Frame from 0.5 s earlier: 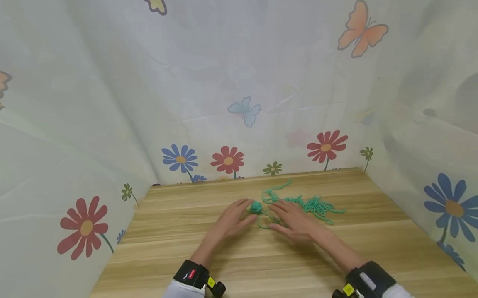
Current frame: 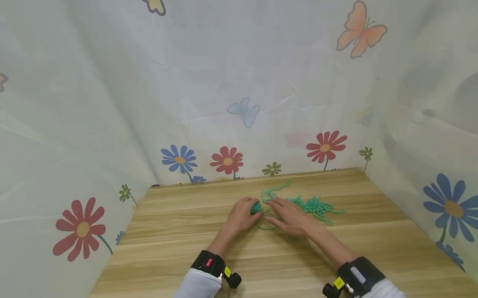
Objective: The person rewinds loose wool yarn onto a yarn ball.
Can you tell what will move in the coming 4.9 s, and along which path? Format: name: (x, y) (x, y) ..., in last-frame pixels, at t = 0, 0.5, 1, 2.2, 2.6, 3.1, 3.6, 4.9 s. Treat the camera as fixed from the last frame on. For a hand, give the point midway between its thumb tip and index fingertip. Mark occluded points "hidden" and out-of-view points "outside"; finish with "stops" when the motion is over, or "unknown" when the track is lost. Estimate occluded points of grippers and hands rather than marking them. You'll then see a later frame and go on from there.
green yarn ball with trailing strand: (256, 208) (256, 205) (249, 194) (250, 190) (248, 186) (249, 185) (255, 194) (252, 187)
left hand: (264, 205) (262, 203) (254, 193) (254, 189) (251, 185) (252, 185) (258, 193) (253, 188)
right hand: (270, 208) (268, 205) (255, 194) (260, 186) (253, 194) (252, 206) (261, 194) (258, 203)

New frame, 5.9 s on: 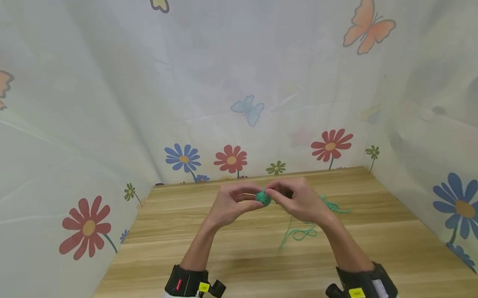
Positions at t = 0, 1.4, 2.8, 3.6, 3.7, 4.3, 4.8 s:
green yarn ball with trailing strand: (263, 198) (256, 186) (266, 202) (260, 191) (259, 188) (260, 190) (265, 198)
left hand: (265, 197) (257, 187) (266, 203) (261, 192) (259, 189) (261, 191) (266, 199)
right hand: (269, 194) (262, 204) (270, 192) (267, 198) (265, 202) (270, 201) (271, 197)

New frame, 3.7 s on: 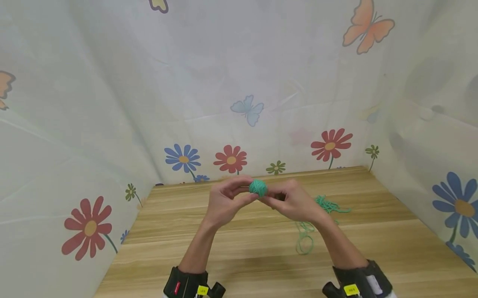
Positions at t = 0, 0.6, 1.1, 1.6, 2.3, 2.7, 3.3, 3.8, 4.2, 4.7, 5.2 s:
green yarn ball with trailing strand: (258, 188) (259, 190) (264, 198) (266, 203) (259, 192) (256, 187) (263, 197) (266, 203) (268, 206) (261, 194) (257, 187)
left hand: (258, 189) (260, 191) (265, 199) (265, 204) (260, 192) (257, 188) (265, 198) (266, 203) (267, 206) (260, 194) (257, 188)
right hand: (265, 202) (269, 201) (270, 196) (270, 191) (267, 200) (265, 206) (271, 199) (270, 195) (271, 189) (268, 200) (266, 207)

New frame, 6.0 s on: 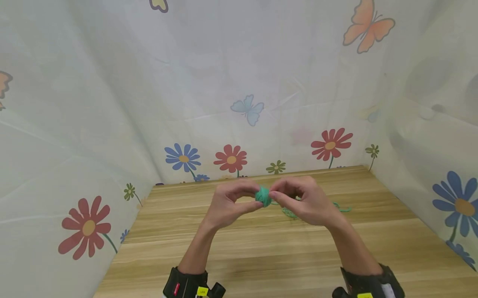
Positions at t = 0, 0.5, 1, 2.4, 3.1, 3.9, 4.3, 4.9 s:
green yarn ball with trailing strand: (264, 197) (268, 205) (269, 206) (261, 192) (267, 206) (268, 209) (264, 199) (260, 190)
left hand: (265, 198) (267, 205) (267, 206) (262, 194) (266, 206) (266, 207) (263, 199) (258, 191)
right hand: (273, 197) (272, 194) (271, 192) (271, 211) (271, 198) (273, 191) (269, 200) (267, 208)

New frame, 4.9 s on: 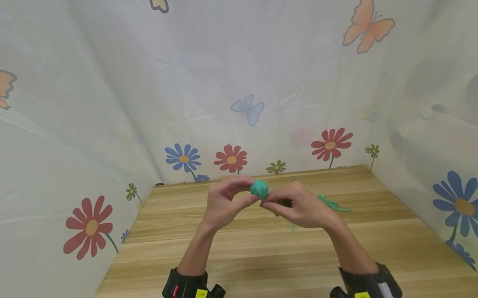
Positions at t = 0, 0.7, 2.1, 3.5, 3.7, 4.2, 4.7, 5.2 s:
green yarn ball with trailing strand: (260, 190) (259, 190) (264, 201) (260, 192) (256, 187) (260, 191) (265, 199) (268, 204)
left hand: (258, 191) (259, 191) (267, 200) (261, 191) (258, 187) (262, 190) (267, 200) (268, 203)
right hand: (267, 208) (270, 205) (271, 200) (267, 201) (265, 206) (272, 199) (271, 197) (273, 191)

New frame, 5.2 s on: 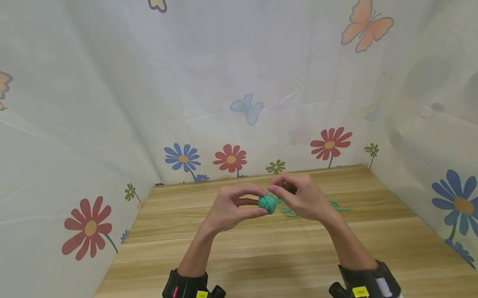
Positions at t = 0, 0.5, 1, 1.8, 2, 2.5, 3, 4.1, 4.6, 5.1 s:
green yarn ball with trailing strand: (267, 204) (265, 197) (257, 186) (260, 191) (262, 194) (266, 201) (267, 203) (257, 188) (260, 193) (265, 202)
left hand: (268, 202) (266, 197) (259, 186) (262, 190) (264, 194) (268, 201) (267, 202) (260, 188) (263, 194) (267, 200)
right hand: (272, 191) (268, 191) (265, 205) (272, 197) (270, 197) (273, 192) (276, 184) (269, 205) (271, 198) (272, 194)

